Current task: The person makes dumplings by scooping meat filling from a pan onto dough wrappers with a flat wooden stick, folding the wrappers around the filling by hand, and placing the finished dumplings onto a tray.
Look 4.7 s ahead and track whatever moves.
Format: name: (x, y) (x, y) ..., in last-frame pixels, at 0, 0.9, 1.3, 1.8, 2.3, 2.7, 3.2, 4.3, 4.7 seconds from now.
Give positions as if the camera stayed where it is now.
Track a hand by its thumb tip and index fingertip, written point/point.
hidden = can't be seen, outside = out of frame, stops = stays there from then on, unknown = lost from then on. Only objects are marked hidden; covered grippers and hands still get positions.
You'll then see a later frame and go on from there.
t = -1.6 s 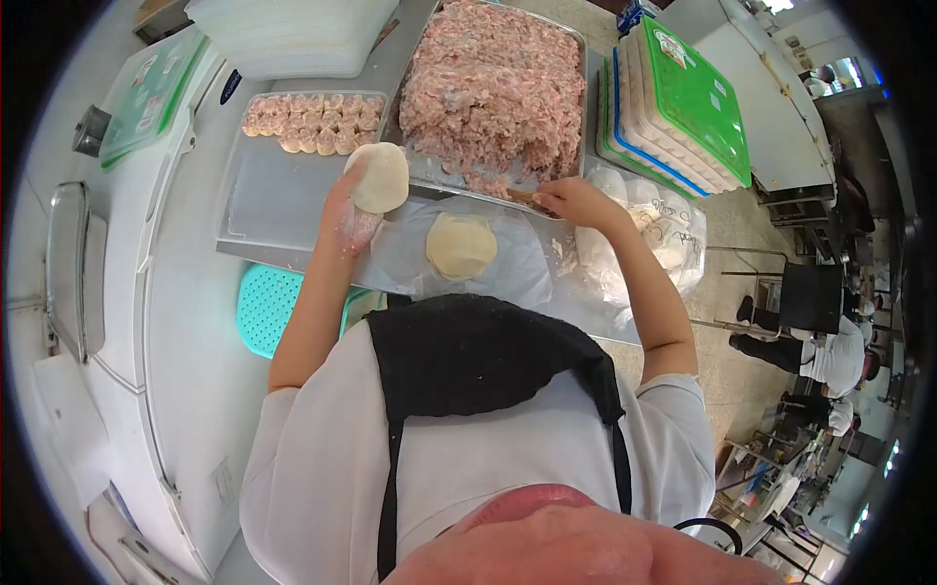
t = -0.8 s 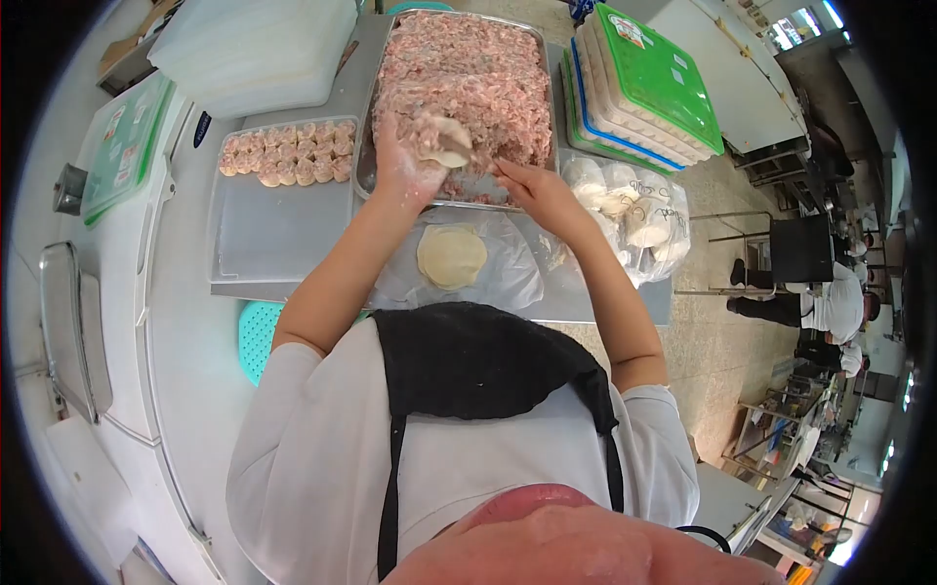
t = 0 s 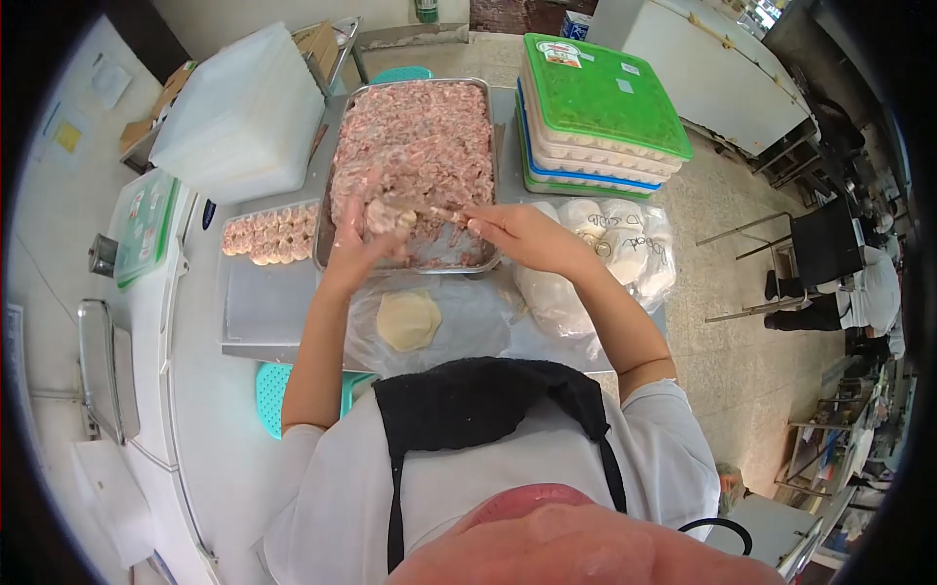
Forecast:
flat wooden stick: (436, 212) (447, 216) (356, 262) (262, 291) (250, 300) (361, 291) (402, 294) (447, 246) (465, 228)
dumpling (round wrapper with meat filling): (389, 218) (382, 233) (336, 252) (241, 299) (223, 302) (227, 278) (247, 257) stops
left hand: (398, 221)/(384, 183) (408, 243)/(387, 190) (361, 269)/(353, 235) (262, 314)/(258, 284) (239, 315)/(241, 285) (237, 282)/(226, 261) (254, 259)/(235, 230) (407, 321)/(398, 315) (416, 335)/(409, 315)
right hand: (479, 220)/(468, 203) (484, 223)/(477, 212) (413, 268)/(405, 247) (295, 300)/(297, 279) (273, 319)/(280, 303) (375, 326)/(382, 309) (416, 326)/(422, 313) (500, 236)/(503, 237) (493, 225)/(498, 224)

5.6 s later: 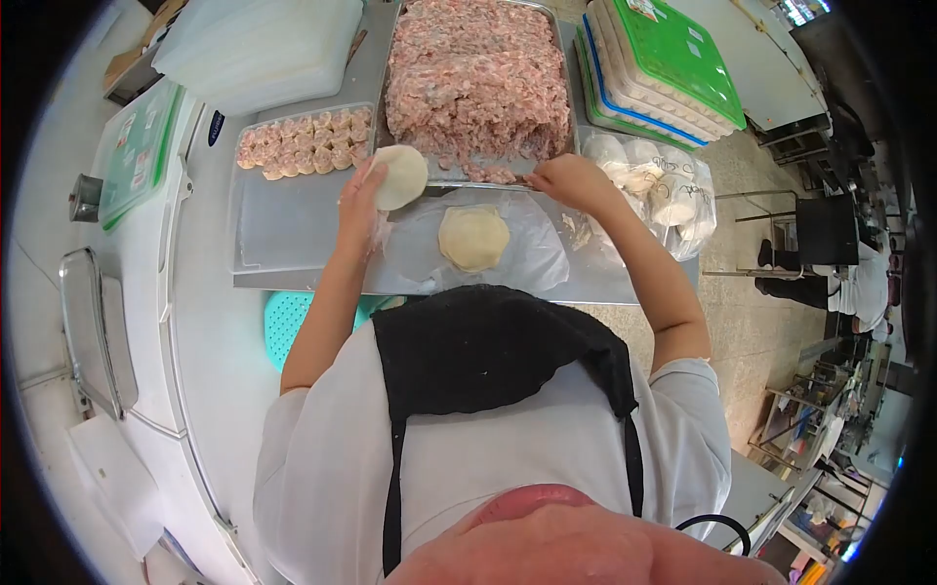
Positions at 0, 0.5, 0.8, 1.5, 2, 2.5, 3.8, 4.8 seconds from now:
flat wooden stick: (518, 178) (492, 135) (523, 150) (536, 145) (576, 144) (562, 132) (429, 165) (561, 163)
dumpling (round wrapper with meat filling): (397, 177) (457, 131) (437, 132) (475, 141) (494, 131) (462, 114) (303, 180) (258, 163)
left hand: (380, 159)/(385, 149) (417, 99)/(454, 95) (383, 116)/(437, 104) (447, 91)/(481, 81) (546, 145)/(534, 101) (519, 130)/(491, 106) (307, 214)/(294, 176) (282, 182)/(264, 156)
right hand: (533, 176)/(547, 179) (506, 143)/(500, 141) (542, 163)/(537, 149) (578, 166)/(572, 144) (612, 157)/(594, 146) (585, 136)/(579, 128) (456, 183)/(456, 158) (579, 166)/(601, 175)

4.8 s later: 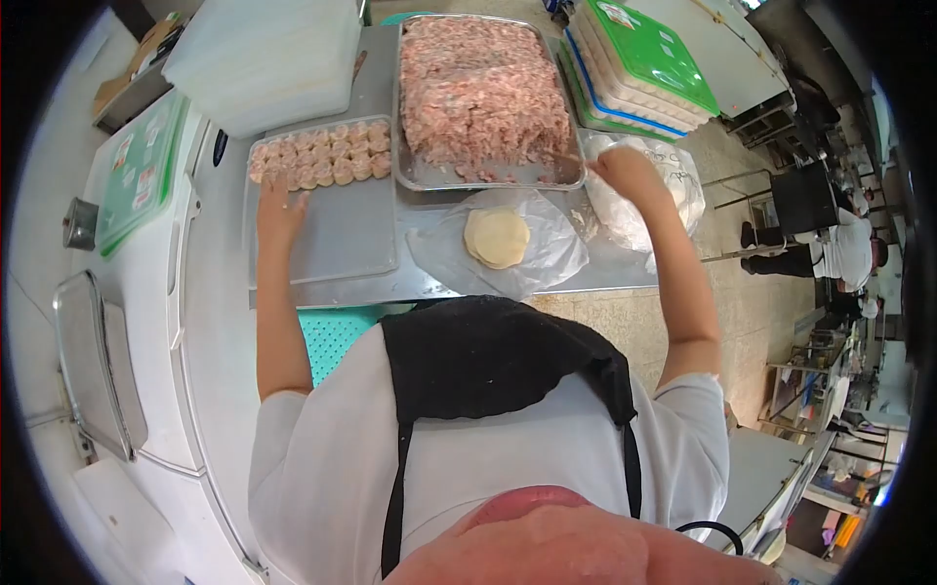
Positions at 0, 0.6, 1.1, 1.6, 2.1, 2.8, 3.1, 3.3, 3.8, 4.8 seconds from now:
flat wooden stick: (574, 159) (564, 169) (555, 176) (534, 168) (514, 175) (508, 140) (536, 130) (545, 131) (566, 117) (563, 128)
dumpling (round wrapper with meat filling): hidden (523, 226) (511, 226) (458, 190) (411, 163) (457, 143) (476, 125) (485, 135) (525, 127) (506, 135)
left hand: (304, 193)/(284, 167) (523, 243)/(526, 222) (498, 216)/(495, 216) (442, 171)/(438, 164) (393, 145)/(398, 142) (405, 114)/(450, 112) (424, 99)/(459, 90) (437, 104)/(469, 97) (508, 104)/(500, 95) (531, 146)/(501, 114)
right hand: (590, 160)/(608, 167) (573, 140)/(569, 138) (577, 177)/(578, 178) (549, 163)/(555, 169) (528, 171)/(540, 175) (545, 148)/(539, 135) (557, 135)/(555, 129) (571, 144)/(563, 131) (597, 130)/(583, 121) (582, 133)/(573, 122)

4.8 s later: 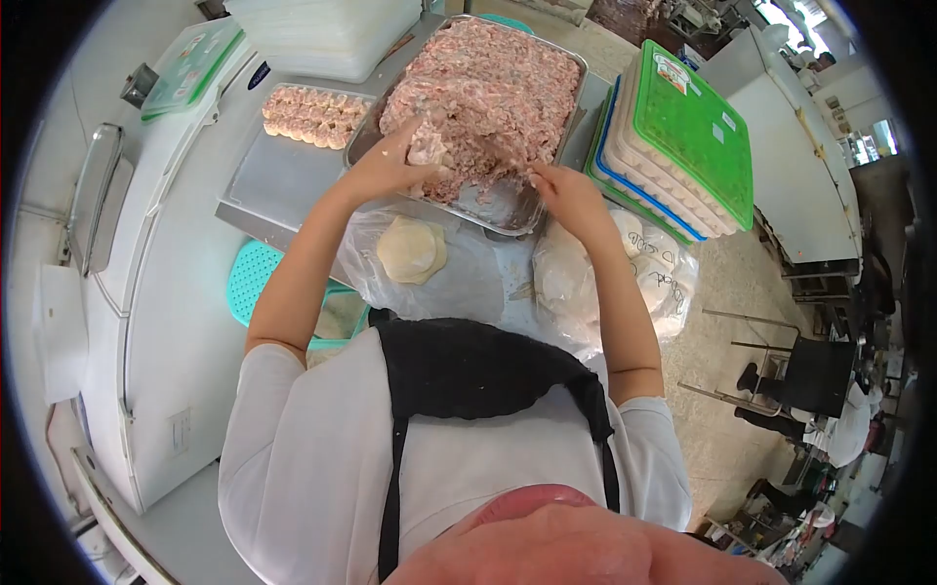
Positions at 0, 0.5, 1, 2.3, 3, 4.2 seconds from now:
flat wooden stick: (518, 165) (426, 160) (374, 156) (465, 179) (454, 159) (439, 201)
dumpling (round wrapper with meat filling): (426, 148) (412, 147) (343, 139) (375, 133) (403, 131) (253, 124)
left hand: (443, 166)/(438, 126) (436, 163)/(439, 133) (347, 161)/(365, 122) (370, 165)/(398, 83) (412, 160)/(414, 73) (253, 122)/(246, 98)
right hand: (537, 177)/(536, 163) (472, 184)/(473, 165) (389, 183)/(400, 165) (470, 195)/(485, 185) (466, 196)/(474, 183) (437, 228)/(441, 215)

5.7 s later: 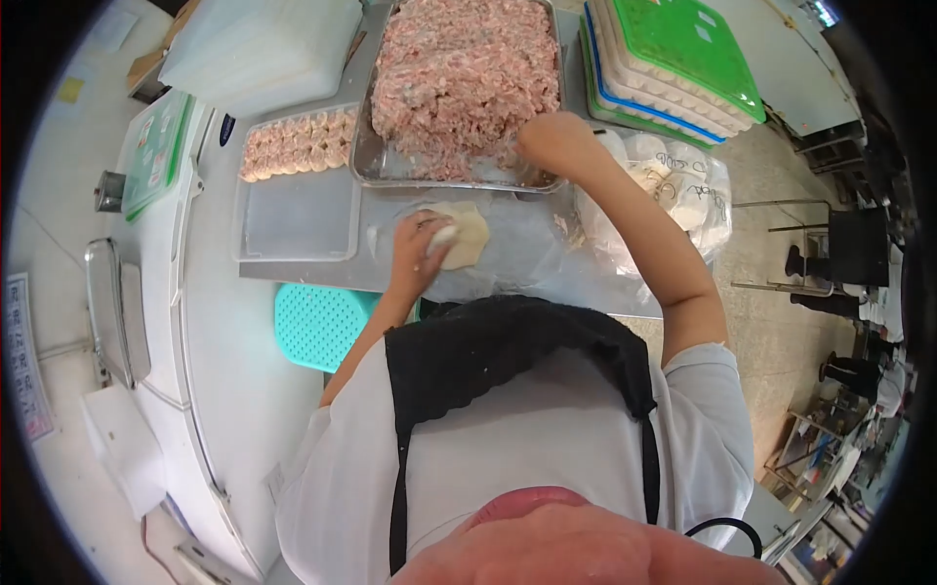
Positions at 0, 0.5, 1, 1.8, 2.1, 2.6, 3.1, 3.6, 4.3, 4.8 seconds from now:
stack of round dough wrappers: (457, 234) (441, 226) (432, 228) (385, 230) (481, 239) (485, 240) (457, 235) (443, 255) stops
left hand: (455, 247)/(454, 221) (436, 238)/(426, 212) (403, 231)/(401, 216) (358, 180)/(419, 186) (449, 239)/(458, 199) (460, 251)/(469, 212) (422, 232)/(431, 206) (342, 210)/(367, 181) (374, 148)/(451, 160) (392, 157)/(453, 169)
right hand: (531, 146)/(536, 146) (486, 237)/(477, 224) (471, 248)/(462, 227) (394, 228)/(389, 194) (492, 225)/(500, 196) (503, 236)/(511, 212) (491, 241)/(500, 208) (457, 219)/(476, 182) (405, 217)/(390, 193) (474, 187)/(471, 159)

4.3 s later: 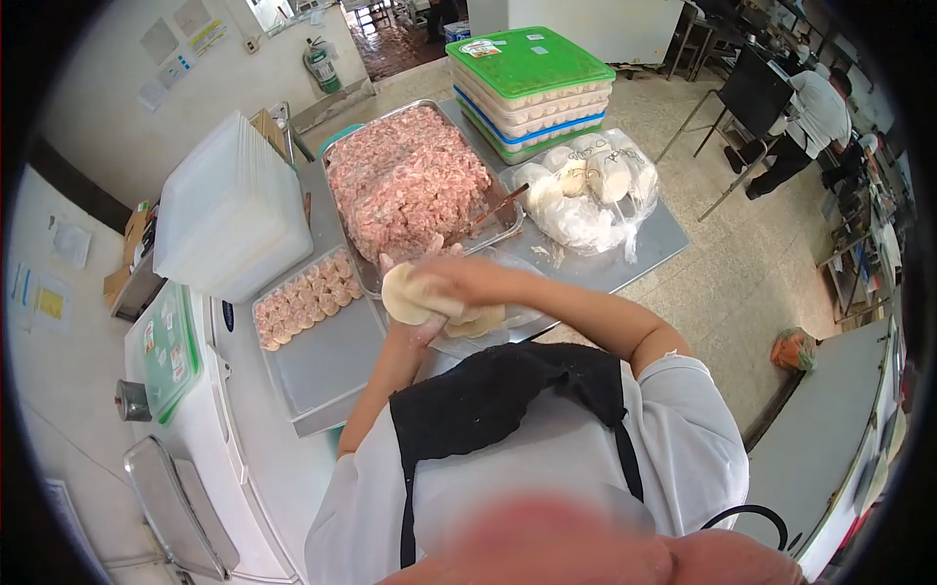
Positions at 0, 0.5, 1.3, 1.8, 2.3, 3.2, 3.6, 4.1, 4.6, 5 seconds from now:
stack of round dough wrappers: (474, 317) (474, 317) (492, 288) (481, 304) (480, 298) (474, 304) (484, 295) stops
round dough wrapper: hidden hidden hidden hidden hidden hidden hidden (464, 290) (460, 283) (439, 290)
left hand: (381, 254)/(440, 235) (400, 249)/(446, 238) (487, 317)/(473, 276) (402, 254)/(465, 242) (380, 274)/(451, 259) (437, 310)/(429, 306) (480, 301)/(474, 284) (473, 290)/(467, 289) (429, 269)/(437, 266) (428, 278)/(424, 267)
right hand: (432, 288)/(413, 274) (466, 247)/(452, 230) (493, 256)/(489, 244) (454, 274)/(439, 260) (464, 247)/(459, 232) (510, 299)/(506, 291) (496, 250)/(485, 245) (480, 218)/(480, 212) stops

